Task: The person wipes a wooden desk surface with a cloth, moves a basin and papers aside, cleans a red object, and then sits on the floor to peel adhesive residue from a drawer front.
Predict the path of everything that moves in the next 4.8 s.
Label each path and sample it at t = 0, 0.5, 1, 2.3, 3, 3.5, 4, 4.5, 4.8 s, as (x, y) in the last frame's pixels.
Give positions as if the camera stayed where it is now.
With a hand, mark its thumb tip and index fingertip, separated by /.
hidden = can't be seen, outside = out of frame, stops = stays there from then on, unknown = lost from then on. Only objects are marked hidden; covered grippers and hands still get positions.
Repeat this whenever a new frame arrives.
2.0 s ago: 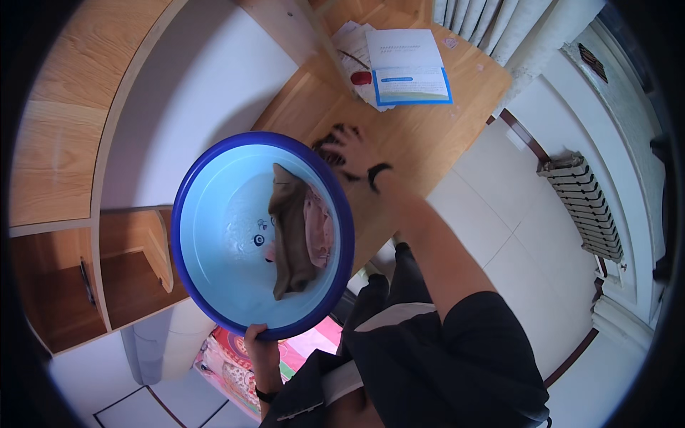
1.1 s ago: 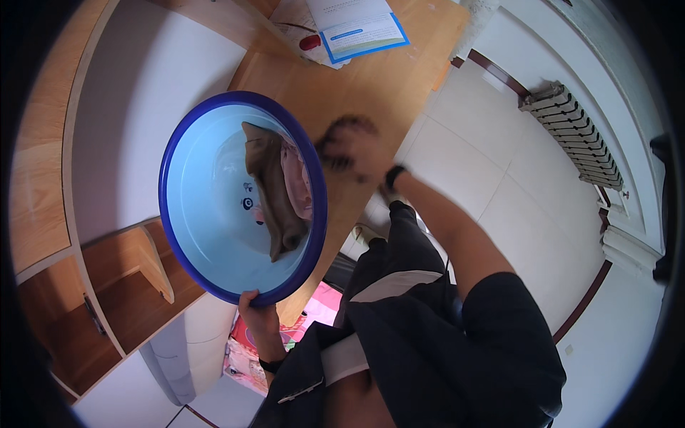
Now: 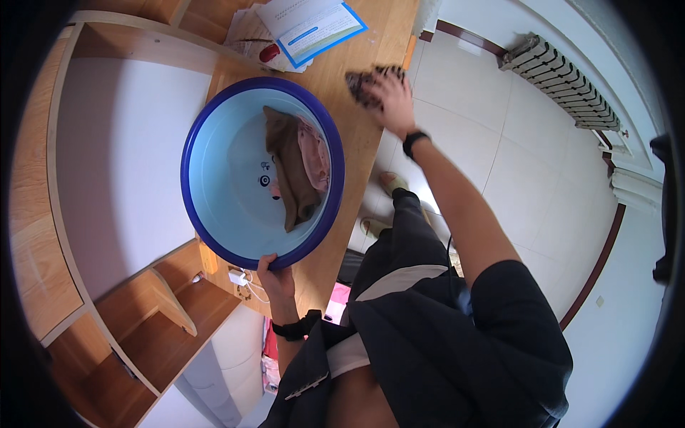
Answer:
black and brown striped cloth: (371, 86) (376, 100) (372, 128) (368, 163) (364, 162) (367, 140) (367, 129) (371, 154) (369, 136)
left hand: (272, 255)/(267, 242) (271, 246)/(268, 237) (280, 238)/(276, 235) (287, 236)/(284, 232) stops
right hand: (372, 107)/(366, 86) (388, 115)/(378, 104) (382, 145)/(371, 135) (370, 159)/(360, 153) (370, 146)/(361, 142) (370, 134)/(369, 125) (369, 130)/(366, 120) (378, 138)/(371, 132) (377, 128)/(371, 122)

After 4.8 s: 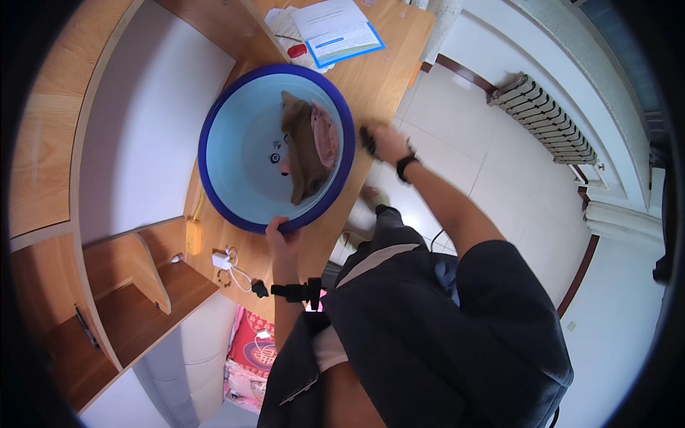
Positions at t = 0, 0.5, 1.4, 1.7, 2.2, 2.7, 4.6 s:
black and brown striped cloth: (369, 140) (371, 151) (380, 117) (366, 176) (364, 183) (355, 105) (358, 25)
left hand: (282, 217)/(280, 217) (282, 217)/(278, 217) (282, 223)/(279, 220) (283, 222)/(280, 220) (283, 221)/(292, 214) (364, 195)/(360, 189) (362, 76)/(353, 78)
right hand: (378, 134)/(372, 128) (373, 135)/(369, 132) (379, 117)/(375, 114) (360, 158)/(353, 155) (351, 162)/(350, 157) (368, 109)/(363, 78) (367, 24)/(357, 17)

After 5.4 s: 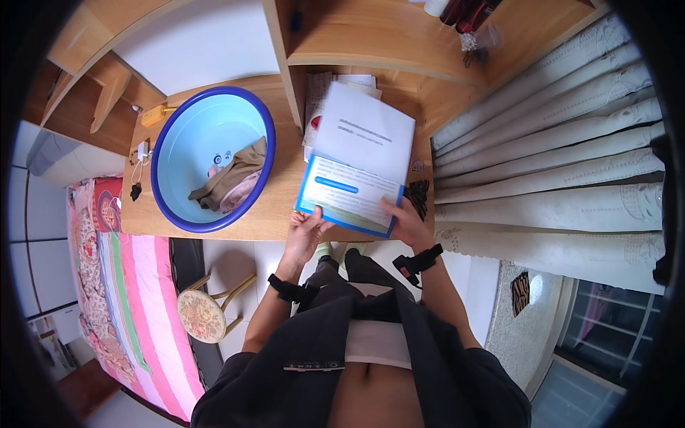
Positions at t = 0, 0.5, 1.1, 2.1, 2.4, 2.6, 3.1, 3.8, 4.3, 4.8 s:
white and blue booklet: (358, 160) (404, 164) (386, 144) (381, 142) (377, 143) (379, 145) (384, 141) (377, 131) (363, 127) (359, 133)
stack of white papers: (324, 102) (324, 102) (324, 102) (324, 102) (324, 102) (324, 102) (324, 102) (324, 102) (324, 102) (349, 148)
small handwritten paper notes: (317, 88) (317, 88) (317, 88) (331, 99) (335, 102) (337, 105) (352, 106) (354, 108) (336, 119) (336, 118)
left hand: (320, 211)/(316, 206) (329, 192)/(331, 180) (328, 131)/(319, 118) (317, 97)/(320, 100) (318, 95)/(321, 99) (332, 102)/(333, 107) (345, 116)/(343, 120) (356, 119)/(346, 117) (340, 136)/(330, 132) (339, 137)/(323, 136)
right hand: (387, 199)/(380, 190) (417, 195)/(420, 183) (408, 176)/(410, 161) (403, 166)/(406, 152) (402, 166)/(405, 151) (403, 165)/(405, 151) (403, 165)/(406, 151) (390, 149)/(392, 139) (376, 143)/(379, 131) (368, 135)/(372, 134)

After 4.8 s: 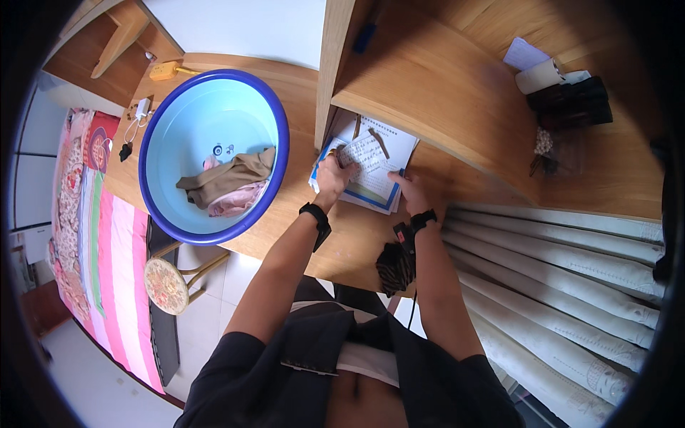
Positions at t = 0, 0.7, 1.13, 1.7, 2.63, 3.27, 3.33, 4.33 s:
white and blue booklet: (380, 169) (380, 166) (392, 188) (382, 231) (321, 263) (379, 265) (380, 269) (381, 239)
stack of white papers: (364, 184) (369, 184) (415, 182) (413, 245) (340, 278) (452, 288) (459, 292) (360, 281)
small handwritten paper notes: (363, 154) (350, 164) (348, 221) (307, 177) (314, 184) (232, 227) (226, 236) (182, 269)
thin wooden stick: (356, 128) (335, 147) (344, 188) (275, 179) (277, 190) (186, 243) (177, 248) hidden
left hand: (357, 166)/(340, 157) (343, 179)/(336, 176) (337, 234)/(337, 226) (311, 198)/(304, 190) (313, 212)/(329, 211) (254, 242)/(255, 229) (245, 251)/(246, 240) (191, 283)/(198, 277)
right hand: (389, 174)/(392, 173) (387, 161)/(385, 161) (393, 213)/(398, 203) (375, 275)/(384, 268) (355, 280)/(359, 263) (372, 305)/(372, 294) (374, 308)/(375, 296) (371, 289)/(370, 250)

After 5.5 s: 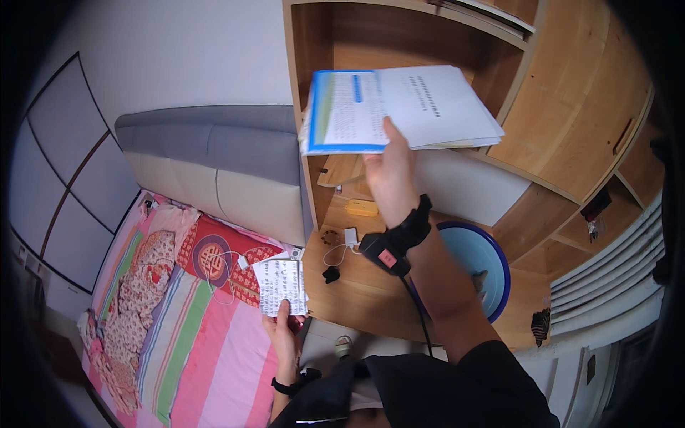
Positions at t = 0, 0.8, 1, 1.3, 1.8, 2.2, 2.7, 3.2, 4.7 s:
small handwritten paper notes: (280, 285) (298, 242) (302, 233) (350, 205) (440, 98) (436, 108) (444, 107) (444, 107) hidden
small red object: hidden (293, 282) (296, 275) (323, 242) (349, 169) (348, 143) (378, 128) (399, 98) (524, 272)
thin wooden stick: hidden hidden (262, 219) (306, 180) (364, 139) (366, 115) (402, 96) (486, 178) hidden
left hand: (284, 301)/(284, 296) (292, 256)/(296, 251) (298, 249)/(304, 245) (343, 228)/(347, 225) (375, 161)/(368, 140) (373, 131)/(366, 116) (402, 119)/(404, 106) (415, 102)/(397, 96) (513, 277)/(509, 271)
right hand: (389, 120)/(391, 113) (407, 99)/(391, 104) (402, 136)/(391, 140) (353, 221)/(353, 205) (447, 100)/(460, 80) (445, 112)/(442, 106) (394, 145)/(400, 123) (469, 228)/(481, 205) (542, 273)/(538, 267)

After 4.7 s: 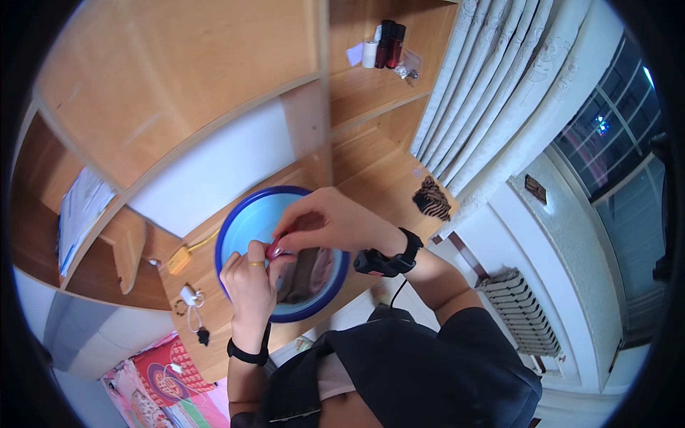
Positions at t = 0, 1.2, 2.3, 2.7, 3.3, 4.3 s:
black and brown striped cloth: (432, 199) (432, 199) (429, 186) (429, 174) (426, 172) (408, 184)
small red object: (275, 249) (411, 177) (405, 179) (409, 171) (401, 172) (408, 166)
left hand: (281, 253)/(265, 257) (394, 163)/(394, 169) (403, 180)/(397, 176) (412, 173)/(401, 168) (403, 175)/(390, 167) (415, 188)/(400, 178)
right hand: (288, 241)/(281, 234) (413, 195)/(407, 161) (439, 185)/(433, 180) (441, 158)/(427, 157) (427, 143)/(420, 142) (415, 184)/(415, 178)

